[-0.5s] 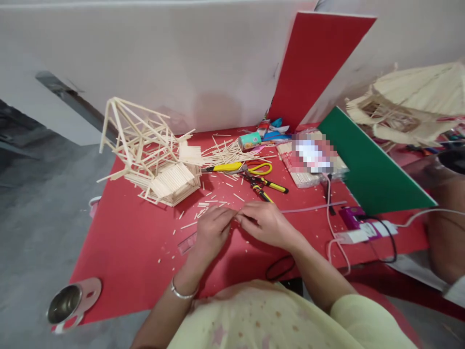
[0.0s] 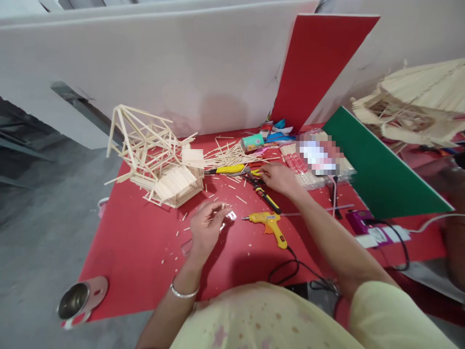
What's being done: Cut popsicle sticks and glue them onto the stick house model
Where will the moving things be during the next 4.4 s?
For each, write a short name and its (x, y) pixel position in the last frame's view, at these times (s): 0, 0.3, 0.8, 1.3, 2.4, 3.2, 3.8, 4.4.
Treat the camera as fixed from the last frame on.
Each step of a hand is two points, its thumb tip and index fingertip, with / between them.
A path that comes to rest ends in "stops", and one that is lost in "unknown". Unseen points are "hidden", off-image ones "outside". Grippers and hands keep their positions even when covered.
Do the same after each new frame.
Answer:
yellow and red handled scissors: (254, 173) (253, 171) (264, 167) (276, 160) (253, 206) stops
short wooden stick: (220, 207) (214, 204) (213, 198) (220, 193) (217, 195) stops
left hand: (226, 209)/(226, 204) (218, 202)/(219, 200) (218, 196)/(220, 194) (224, 194)/(226, 191) (226, 197)/(232, 202) (224, 198)/(230, 199) (222, 198)/(228, 201) (221, 197)/(226, 204)
right hand: (264, 175)/(261, 172) (259, 172)/(255, 165) (267, 170)/(274, 169) (267, 168)/(268, 176) (249, 214)/(258, 201) stops

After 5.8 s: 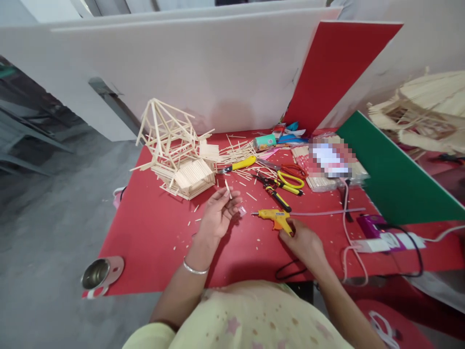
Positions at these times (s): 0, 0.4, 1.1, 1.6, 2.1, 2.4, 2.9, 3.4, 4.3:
yellow hot glue gun: (278, 219) (287, 228) (248, 152) (244, 151) (243, 151) (242, 153) (243, 155) (244, 156) (217, 142)
short wooden stick: (228, 189) (218, 183) (212, 170) (212, 167) stops
left hand: (231, 193)/(229, 189) (222, 186)/(219, 186) (217, 175)/(215, 175) (217, 171)/(216, 171) (215, 171)/(213, 169) (214, 170)/(211, 168) (212, 168)/(211, 167) (212, 169)/(211, 167) (215, 170)/(215, 173)
right hand: (284, 229)/(287, 222) (284, 241)/(288, 239) (246, 170)/(264, 169) (243, 169)/(260, 168) (243, 169)/(261, 168) (242, 169)/(259, 169) (243, 172)/(259, 172) (243, 172)/(260, 172) (227, 154)/(234, 142)

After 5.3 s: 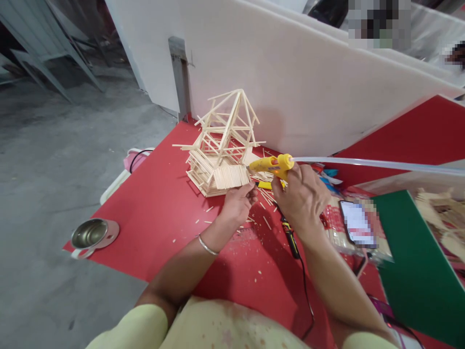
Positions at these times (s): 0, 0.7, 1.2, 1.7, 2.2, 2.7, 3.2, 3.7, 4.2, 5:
yellow hot glue gun: (275, 165) (277, 165) (276, 165) (277, 165) (277, 166) (277, 164) (281, 166) (280, 169) (281, 177) (279, 178)
right hand: (281, 177)/(288, 167) (283, 177)/(289, 168) (281, 178)/(287, 167) (283, 179)/(287, 169) (283, 179)/(288, 174) (283, 177)/(287, 172) (287, 180)/(291, 171) (286, 181)/(290, 176) (287, 189)/(290, 188) (287, 191)/(290, 191)

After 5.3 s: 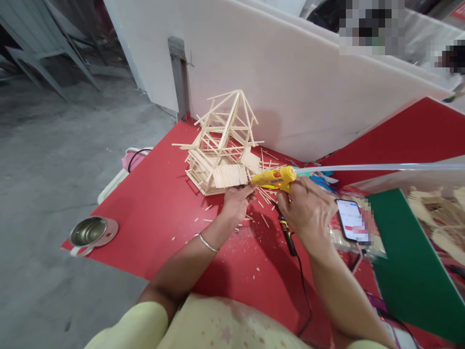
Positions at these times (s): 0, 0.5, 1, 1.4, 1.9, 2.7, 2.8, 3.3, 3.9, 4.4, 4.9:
yellow hot glue gun: (278, 176) (276, 167) (274, 165) (304, 176) (306, 241) hidden hidden hidden (302, 230) stops
right hand: (286, 189)/(288, 191) (283, 180)/(284, 176) (283, 178)/(283, 171) (290, 188)/(310, 183) (307, 257)/(306, 252) (256, 182)/(256, 187) (254, 182)/(256, 188) (254, 179)/(260, 189) (256, 184)/(254, 185) (256, 182)/(251, 177) (256, 183)/(249, 175)

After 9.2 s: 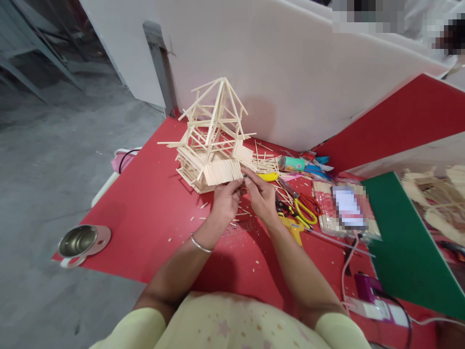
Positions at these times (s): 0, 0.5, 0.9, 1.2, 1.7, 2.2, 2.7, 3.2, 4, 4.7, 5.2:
left hand: (245, 179)/(240, 172) (247, 182)/(242, 175) (245, 180)/(241, 175) (246, 182)/(242, 173) (246, 182)/(242, 174) (245, 181)/(243, 175) (245, 182)/(242, 173) (246, 191)/(242, 184) (230, 207)/(229, 209) (225, 203)/(229, 202) (226, 205)/(231, 204)
right hand: (248, 180)/(241, 167) (250, 182)/(244, 169) (247, 179)/(240, 167) (246, 177)/(239, 165) (246, 178)/(240, 165) (245, 178)/(238, 165) (246, 180)/(238, 166) (266, 194)/(261, 198) (251, 230)/(249, 231) (240, 219)/(239, 221) (240, 206)/(241, 205)

